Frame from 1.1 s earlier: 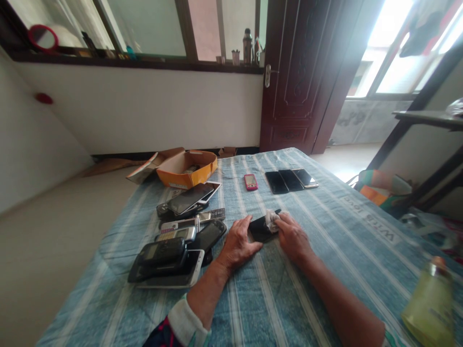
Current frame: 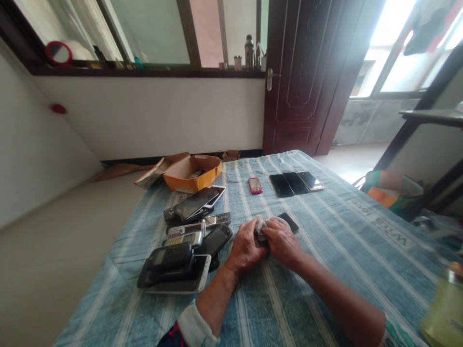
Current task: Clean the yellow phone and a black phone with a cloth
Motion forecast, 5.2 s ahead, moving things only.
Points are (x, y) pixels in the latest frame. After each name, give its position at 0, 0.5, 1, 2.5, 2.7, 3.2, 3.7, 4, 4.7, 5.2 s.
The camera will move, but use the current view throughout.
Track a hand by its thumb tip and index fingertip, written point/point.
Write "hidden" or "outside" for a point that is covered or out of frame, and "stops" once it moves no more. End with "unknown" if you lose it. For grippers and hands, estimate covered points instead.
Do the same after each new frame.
small white cloth: (260, 230) (278, 217) (261, 231) (274, 234) (281, 227) (270, 235) (277, 228) (266, 225) (287, 213) (267, 220)
left hand: (264, 247)/(262, 220) (263, 247)/(259, 220) (262, 243)/(260, 220) (266, 244)/(262, 223) (266, 245)/(262, 224) (267, 245)/(263, 226) (269, 238)/(263, 230) (266, 231)/(265, 230) (265, 227)/(264, 235) (263, 226)/(265, 231)
right hand: (268, 236)/(262, 239) (283, 225)/(275, 222) (269, 241)/(260, 237) (282, 238)/(269, 237) (293, 233)/(280, 231) (281, 240)/(267, 238) (286, 230)/(276, 228) (274, 232)/(262, 228) (294, 215)/(285, 209) (276, 228)/(266, 222)

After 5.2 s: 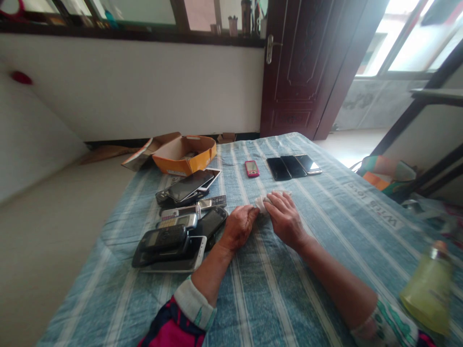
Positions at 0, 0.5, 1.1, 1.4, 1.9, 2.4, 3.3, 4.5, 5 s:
small white cloth: (262, 203) (274, 197) (274, 199) (265, 204) (278, 196) (269, 205) (267, 215) (265, 211) (280, 194)
left hand: (257, 209)/(260, 214) (259, 209)/(259, 215) (262, 211)/(260, 216) (261, 210)/(261, 215) (261, 210)/(260, 217) (265, 214)/(260, 213) (261, 224)/(252, 197) (258, 221)/(256, 194) (258, 218)/(266, 197)
right hand: (271, 211)/(260, 205) (282, 201)/(274, 197) (283, 202)/(272, 198) (272, 208)/(263, 205) (285, 200)/(276, 195) (276, 207)/(268, 203) (279, 215)/(266, 211) (275, 215)/(262, 210) (292, 198)/(280, 191)

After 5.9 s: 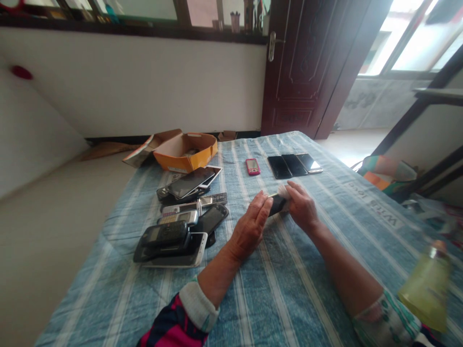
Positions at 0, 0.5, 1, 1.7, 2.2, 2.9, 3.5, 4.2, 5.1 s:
small white cloth: (284, 192) (292, 199) (290, 198) (280, 193) (270, 199) (283, 195) (278, 198) (291, 193) (269, 202)
left hand: (260, 217)/(274, 200) (257, 214)/(263, 194) (257, 216)/(257, 194) (259, 216)/(272, 199) (260, 218)/(268, 199) (265, 220)/(266, 199) (267, 219)/(267, 202) stops
right hand: (293, 197)/(281, 189) (306, 195)/(296, 191) (299, 199)/(289, 200) (288, 197)/(275, 193) (276, 202)/(265, 198) (288, 196)/(280, 194) (285, 198)/(277, 201) (295, 199)/(286, 189) (276, 204)/(266, 205)

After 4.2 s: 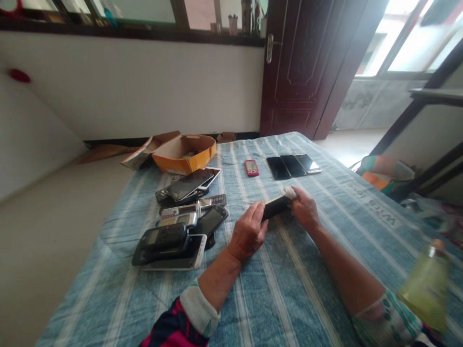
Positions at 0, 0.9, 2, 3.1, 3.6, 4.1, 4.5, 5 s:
yellow phone with black screen: (275, 206) (269, 212) (271, 213) (272, 210) (273, 211) (273, 208) (279, 208) (287, 199)
small white cloth: (290, 194) (269, 203) (276, 203) (268, 207) (269, 209) (262, 211) (277, 208) (295, 192)
left hand: (266, 220)/(266, 203) (264, 218)/(263, 202) (261, 216)/(265, 209) (262, 215)/(265, 208) (262, 223)/(268, 218) (262, 217)/(266, 206) (273, 217)/(277, 205) (280, 202)/(284, 195)
right hand: (294, 200)/(286, 190) (276, 205)/(265, 206) (280, 205)/(271, 206) (275, 208)/(265, 208) (274, 212)/(264, 207) (272, 214)/(260, 209) (288, 209)/(274, 201) (303, 196)/(296, 184)

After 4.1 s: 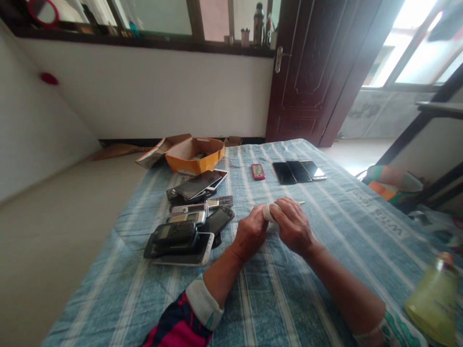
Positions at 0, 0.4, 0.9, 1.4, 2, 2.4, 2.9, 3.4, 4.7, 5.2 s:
yellow phone with black screen: (279, 210) (285, 210) (294, 202) (293, 202) (294, 203) (293, 205) (290, 207) (289, 209) (291, 207) (282, 208)
small white cloth: (268, 212) (283, 209) (302, 195) (299, 197) (299, 201) (294, 201) (294, 202) (296, 201) (304, 202) (286, 206)
left hand: (268, 218)/(272, 208) (279, 218)/(283, 207) (286, 205)/(290, 198) (288, 207)/(293, 202) (290, 209)/(294, 202) (287, 213)/(290, 200) (284, 220)/(286, 202) (282, 214)/(283, 206) (286, 212)/(286, 217) (280, 208)/(283, 203)
right hand: (278, 215)/(267, 210) (294, 212)/(282, 203) (309, 200)/(302, 188) (306, 201)/(298, 189) (308, 203)/(297, 192) (303, 203)/(293, 193) (304, 204)/(293, 193) (304, 202)/(293, 192) (311, 201)/(301, 194) (294, 208)/(283, 202)

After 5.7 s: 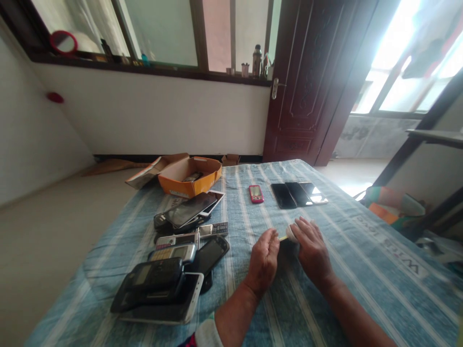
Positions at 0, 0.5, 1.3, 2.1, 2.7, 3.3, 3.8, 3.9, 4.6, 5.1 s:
yellow phone with black screen: (286, 240) (285, 240) (284, 242) (292, 245) (293, 247) (295, 249) (294, 256) (294, 256) (295, 247) (290, 250)
small white cloth: (292, 233) (279, 233) (290, 233) (300, 236) (295, 243) (311, 233) (289, 238) (291, 238) (283, 239) (291, 235)
left hand: (277, 237)/(280, 231) (275, 232)/(280, 229) (276, 236)/(284, 236) (286, 244)/(290, 250) unknown
right hand: (303, 238)/(289, 227) (280, 246)/(268, 233) (299, 240)/(285, 227) (306, 237)/(294, 232) (306, 243)/(291, 241) (318, 235)/(308, 222) (300, 245)/(286, 239) (303, 242)/(293, 238) (287, 246)/(285, 256) (294, 237)/(286, 239)

